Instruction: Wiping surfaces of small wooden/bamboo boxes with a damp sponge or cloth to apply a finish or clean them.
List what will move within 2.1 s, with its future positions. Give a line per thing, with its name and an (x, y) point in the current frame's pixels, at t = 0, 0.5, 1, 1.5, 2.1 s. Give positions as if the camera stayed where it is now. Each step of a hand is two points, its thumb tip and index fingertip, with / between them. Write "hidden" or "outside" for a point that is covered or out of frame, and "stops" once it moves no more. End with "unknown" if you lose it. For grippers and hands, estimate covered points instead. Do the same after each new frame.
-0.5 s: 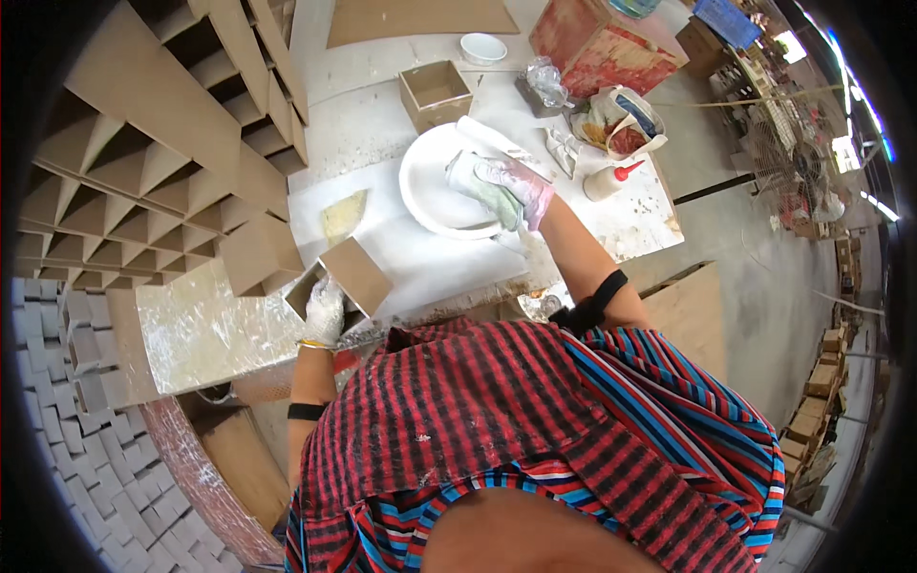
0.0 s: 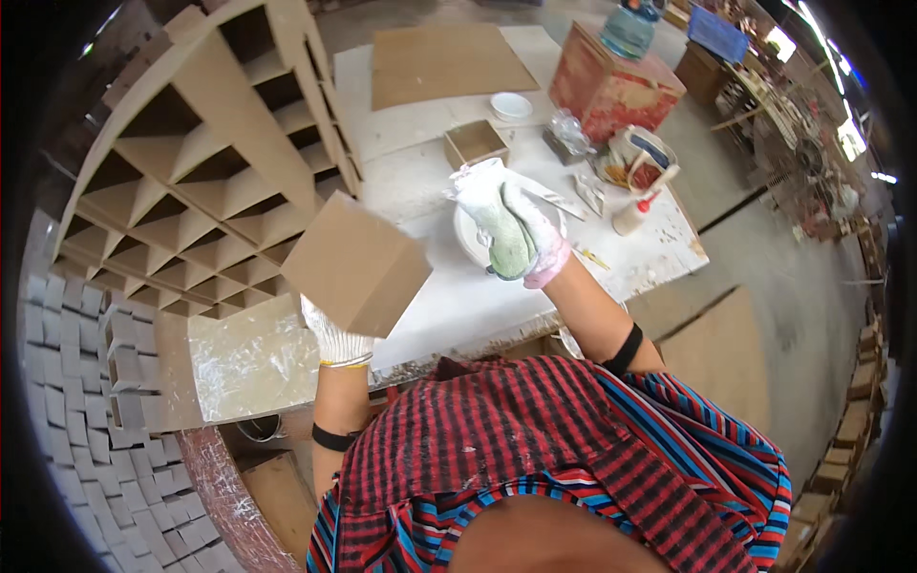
small brown wooden box: (355, 266) (322, 243) (305, 252) (301, 234) (315, 240)
green sponge coated in white paint: (494, 219) (368, 154) (365, 142) (330, 252) (357, 221)
left hand: (326, 272)/(350, 242) (303, 236)/(317, 192) (318, 242)/(298, 211) (277, 253)/(294, 220) (281, 246)/(300, 213)
right hand: (508, 188)/(473, 184) (372, 202)/(344, 158) (367, 188)/(345, 119) (362, 266)/(322, 240) (374, 251)/(344, 220)

